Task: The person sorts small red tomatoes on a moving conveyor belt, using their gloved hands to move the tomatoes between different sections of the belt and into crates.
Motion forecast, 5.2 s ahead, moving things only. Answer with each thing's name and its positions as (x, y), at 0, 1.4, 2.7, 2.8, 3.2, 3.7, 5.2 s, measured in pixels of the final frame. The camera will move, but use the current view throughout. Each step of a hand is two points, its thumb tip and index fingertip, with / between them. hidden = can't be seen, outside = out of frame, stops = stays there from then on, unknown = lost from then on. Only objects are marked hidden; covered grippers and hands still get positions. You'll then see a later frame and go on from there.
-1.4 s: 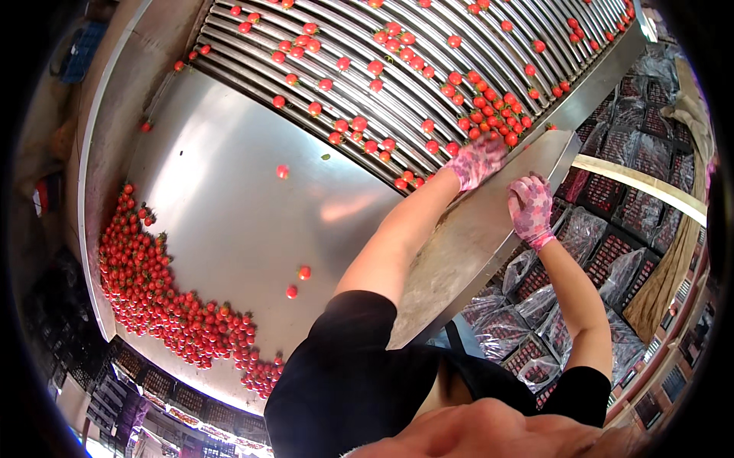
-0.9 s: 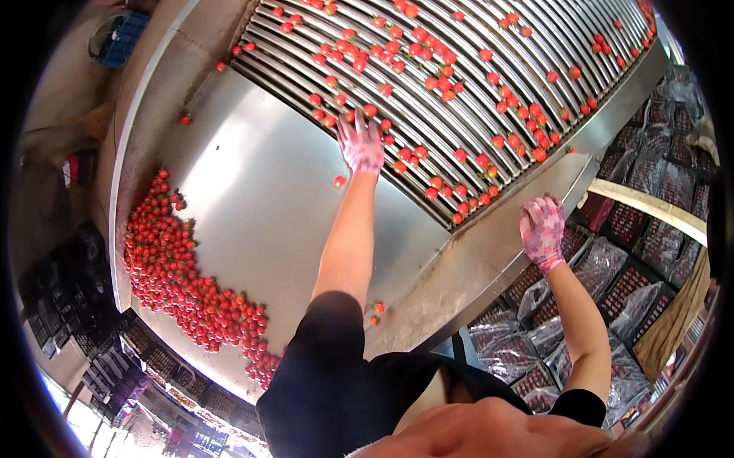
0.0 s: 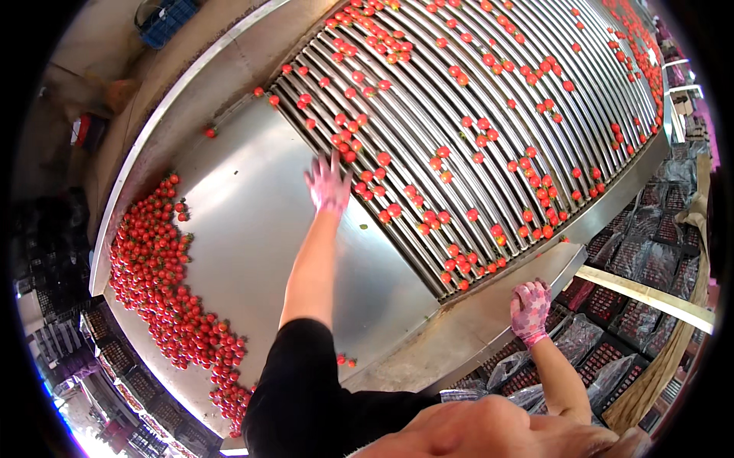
pile of small red tomatoes: (158, 292) (158, 292) (158, 292) (158, 292) (167, 316) (158, 288) (165, 283)
left hand: (351, 170)/(333, 151) (336, 236)/(316, 220) (335, 248)/(314, 224) (311, 274)/(286, 255) (236, 321)/(214, 327) (201, 248)/(186, 248) (257, 218)/(236, 212)
right hand: (517, 296)/(519, 291) (421, 104)/(429, 101) (484, 261)/(480, 247) (497, 279)/(490, 266) (500, 285)/(496, 278) (496, 297)/(491, 293) (474, 313)/(468, 307)

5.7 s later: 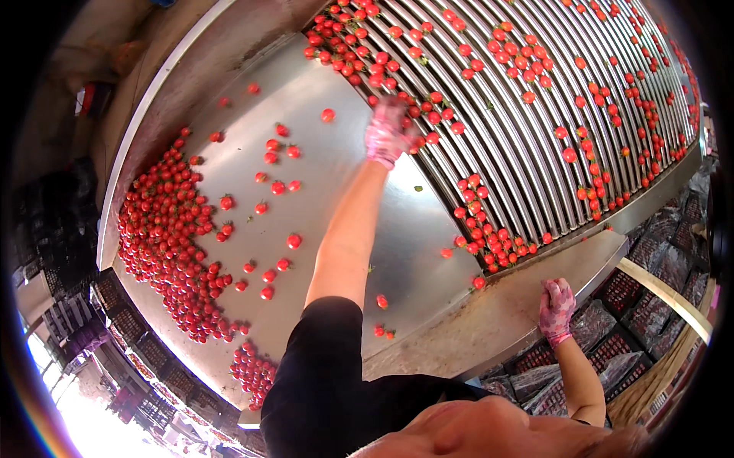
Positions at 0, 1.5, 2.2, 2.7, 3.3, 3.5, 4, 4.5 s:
small red tomato: hidden hidden hidden hidden hidden hidden (470, 100) (534, 258)
left hand: (422, 127)/(407, 99) (378, 297)/(379, 275) (415, 278)/(404, 266) (350, 289)/(333, 285) (356, 272)/(325, 268) (355, 274)/(323, 271) (360, 276)/(323, 270) (355, 274)/(327, 269)
right hand: (548, 292)/(548, 286) (534, 282)/(537, 269) (613, 291)/(613, 284) (520, 205)/(518, 202) (529, 175)/(528, 167) (494, 113)/(490, 97) (467, 107)/(467, 103) (540, 258)/(531, 245)

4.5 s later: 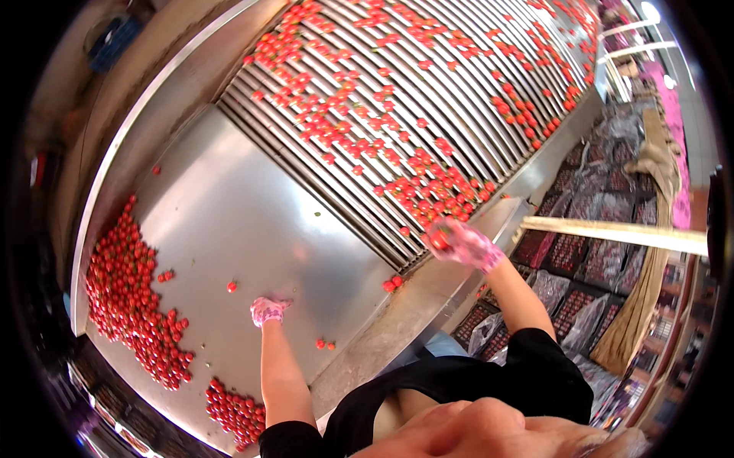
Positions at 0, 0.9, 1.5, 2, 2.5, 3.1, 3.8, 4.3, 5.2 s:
pile of small red tomatoes: (128, 303) (128, 303) (133, 305) (133, 309) (133, 309) (133, 309) (203, 339) (212, 318) (203, 296)
left hand: (292, 302)/(268, 304) (288, 362)/(271, 364) (189, 282)/(166, 285) (159, 178)/(153, 173) (329, 216)/(345, 205) (264, 267)/(243, 260) (261, 281)/(239, 273) (269, 278)/(249, 272) (269, 275)/(247, 266)
right hand: (444, 237)/(433, 229) (449, 261)/(450, 248) (455, 278)/(450, 268) (448, 291)/(444, 282) (441, 288)/(436, 285) (421, 286)/(418, 277) (326, 174)/(315, 153) (276, 153)/(266, 138) (208, 144)/(212, 125)

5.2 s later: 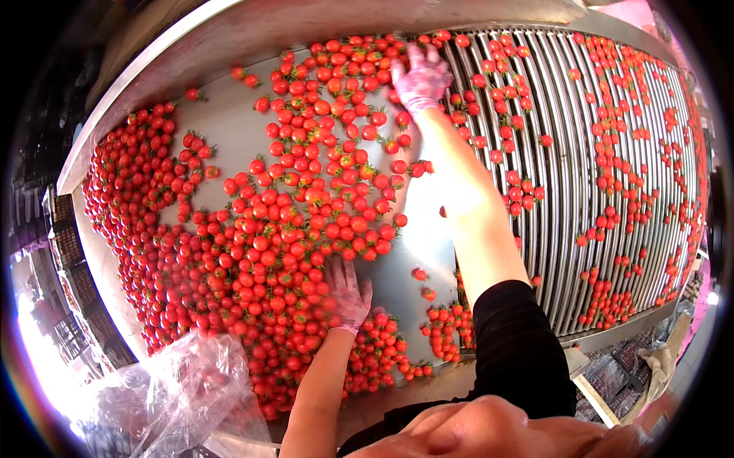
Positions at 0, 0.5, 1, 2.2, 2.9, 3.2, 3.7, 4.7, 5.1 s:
pile of small red tomatoes: (252, 252) (238, 262) (237, 274) (228, 268) stops
left hand: (366, 281)/(346, 256) (360, 277)/(339, 256) (356, 273)/(338, 250) (477, 297)/(480, 277) (458, 305)/(472, 291) (506, 274)/(527, 261) (462, 160)/(459, 138) (475, 148)/(461, 121) (453, 314)/(466, 298)
right hand: (392, 62)/(411, 46) (392, 168)/(392, 151) (400, 324)/(390, 307) (519, 372)/(523, 370) (517, 376)/(522, 374) (517, 376)/(521, 375) (513, 380)/(518, 378) (509, 383)/(512, 380) (505, 375)/(509, 374)

